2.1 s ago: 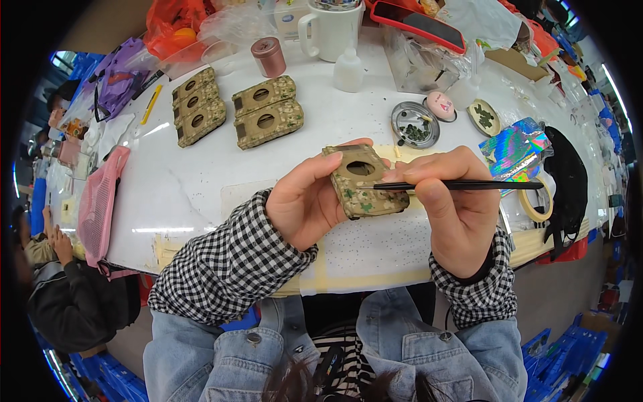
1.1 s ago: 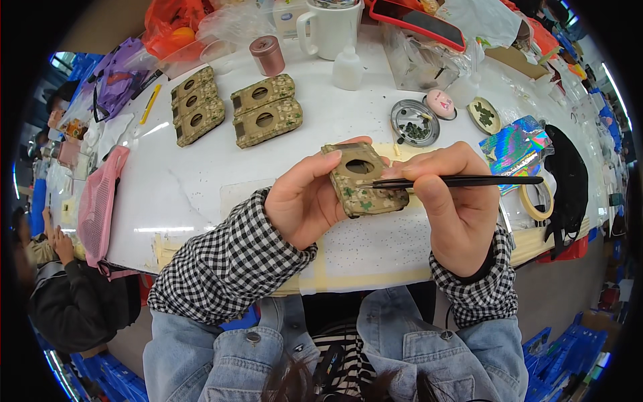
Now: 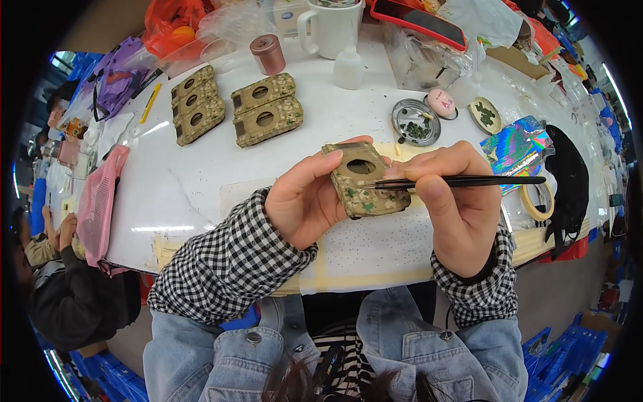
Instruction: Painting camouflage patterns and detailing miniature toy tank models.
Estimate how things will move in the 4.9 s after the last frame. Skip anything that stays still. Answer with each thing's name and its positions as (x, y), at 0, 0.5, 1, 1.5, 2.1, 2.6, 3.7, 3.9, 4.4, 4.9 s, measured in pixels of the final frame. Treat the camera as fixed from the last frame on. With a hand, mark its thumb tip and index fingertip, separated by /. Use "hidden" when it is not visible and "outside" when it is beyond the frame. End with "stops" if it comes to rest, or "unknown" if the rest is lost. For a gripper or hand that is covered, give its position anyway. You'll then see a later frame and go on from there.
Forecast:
camouflage toy tank hull: hidden (364, 178) (357, 179) (356, 176) (363, 183) (365, 184) (347, 175) stops
black tweezers: hidden (484, 172) (476, 190) (442, 183) (458, 186) (454, 186) (481, 217) (476, 219) stops

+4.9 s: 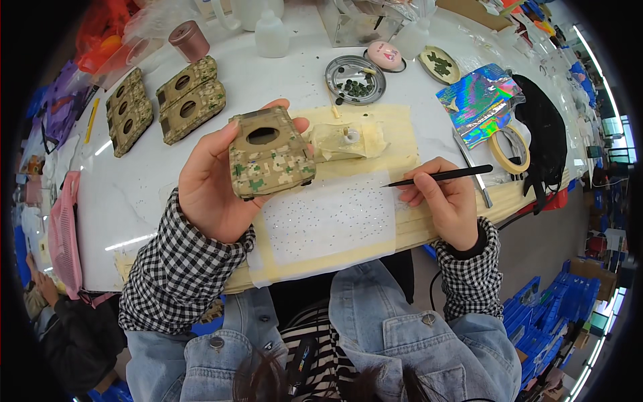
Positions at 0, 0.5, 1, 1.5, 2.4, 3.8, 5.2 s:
camouflage toy tank hull: (269, 152) (280, 152) (286, 154) (288, 154) hidden (288, 155) hidden
black tweezers: (440, 176) (465, 146) (402, 107) (396, 109) (395, 110) (397, 114) (400, 158)
left hand: (230, 121)/(282, 106) (235, 122)/(288, 109) (242, 120)/(298, 113) (243, 120)/(300, 114) unknown
right hand: (418, 176)/(409, 179) (448, 141)/(429, 145) (347, 124)/(334, 128) (346, 126)/(334, 129) (346, 125)/(334, 130) (344, 132)/(335, 130) (329, 175)/(323, 142)

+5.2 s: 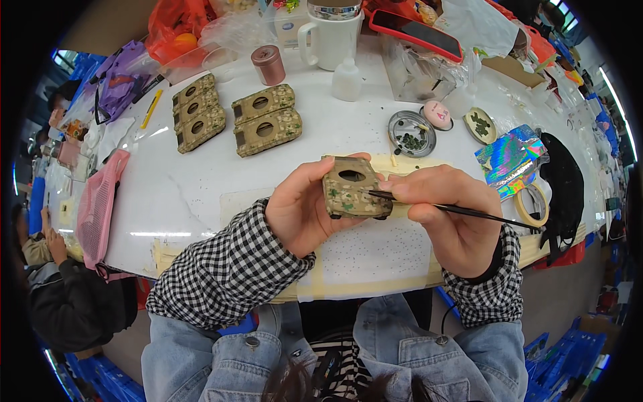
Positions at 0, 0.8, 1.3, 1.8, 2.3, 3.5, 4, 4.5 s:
black tweezers: (452, 209) (454, 208) (457, 201) (456, 199) hidden (456, 194) stops

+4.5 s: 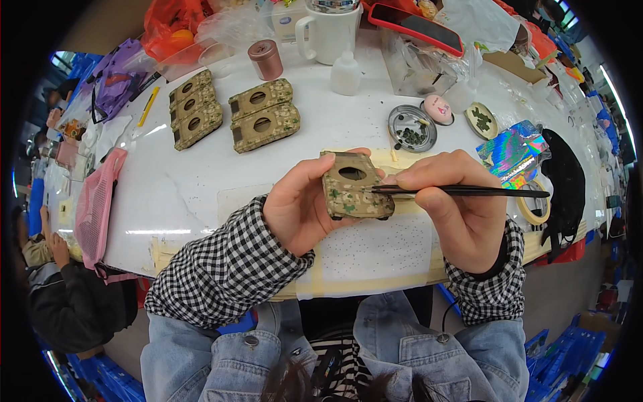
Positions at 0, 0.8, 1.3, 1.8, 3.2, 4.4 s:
black tweezers: (459, 190) (460, 190) (460, 192) (459, 194) (449, 172) (471, 173)
right hand: (412, 197)/(405, 180) (415, 198)/(407, 181) (414, 198)/(406, 181) (411, 202)/(406, 182) (429, 172)/(407, 173) (463, 168)/(439, 160)

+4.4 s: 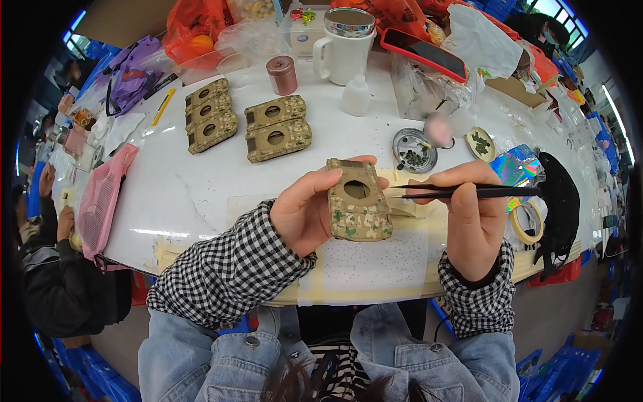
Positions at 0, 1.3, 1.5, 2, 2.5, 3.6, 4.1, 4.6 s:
camouflage toy tank hull: (359, 200) (355, 202) (353, 202) (350, 201) (351, 201) (355, 187) stops
black tweezers: (465, 192) (428, 242) (425, 243) (419, 244) hidden (461, 201) (433, 209) (440, 205)
left hand: (336, 168)/(371, 161) (352, 195)/(355, 137) (357, 202)/(356, 138) (363, 216)/(350, 136) (363, 222)/(351, 135) (327, 153)/(366, 155) stops
right hand: (458, 188)/(438, 180) (393, 232)/(404, 230) (392, 231)/(402, 230) (394, 240)/(397, 228) unknown

